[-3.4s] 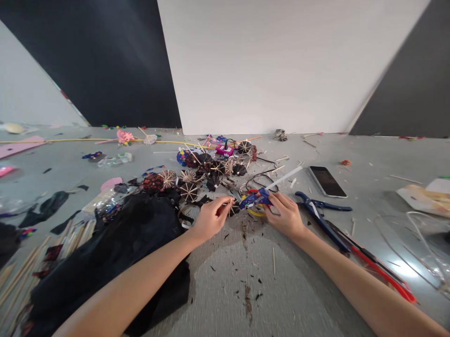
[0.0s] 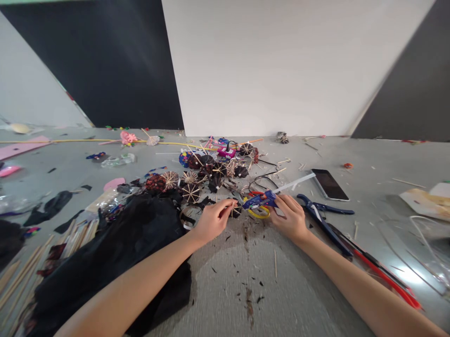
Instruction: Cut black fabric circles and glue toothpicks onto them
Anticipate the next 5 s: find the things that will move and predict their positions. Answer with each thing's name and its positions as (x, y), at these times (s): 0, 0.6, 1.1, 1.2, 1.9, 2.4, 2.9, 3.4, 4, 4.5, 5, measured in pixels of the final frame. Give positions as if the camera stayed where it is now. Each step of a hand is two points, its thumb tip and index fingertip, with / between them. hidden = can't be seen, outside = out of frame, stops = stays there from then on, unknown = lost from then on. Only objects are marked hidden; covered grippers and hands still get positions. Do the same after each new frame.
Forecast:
right hand: (271, 205)/(267, 199) (273, 205)/(268, 198) (272, 205)/(268, 197) (272, 205)/(267, 197) (266, 203)/(268, 194) (261, 206)/(266, 198) (262, 207)/(261, 197) (261, 208)/(258, 198) (262, 208)/(258, 198) stops

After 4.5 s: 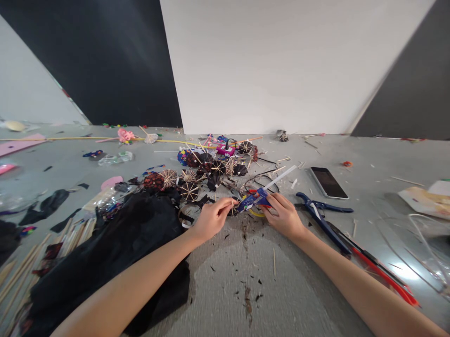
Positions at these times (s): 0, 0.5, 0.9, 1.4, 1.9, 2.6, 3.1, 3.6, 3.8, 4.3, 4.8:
blue hot glue gun: (255, 198) (256, 198) (257, 197) (258, 197) (257, 197) (257, 198) (258, 199) (259, 199) (259, 199) (260, 199) (264, 195)
right hand: (263, 206)/(258, 196) (264, 205)/(259, 196) (264, 205)/(260, 197) (265, 204)/(262, 197) (266, 205)/(262, 198) (266, 204)/(261, 197) (267, 205)/(261, 198) (269, 205)/(264, 198) (269, 204)/(264, 197) (269, 204)/(264, 197) (271, 202)/(270, 196)

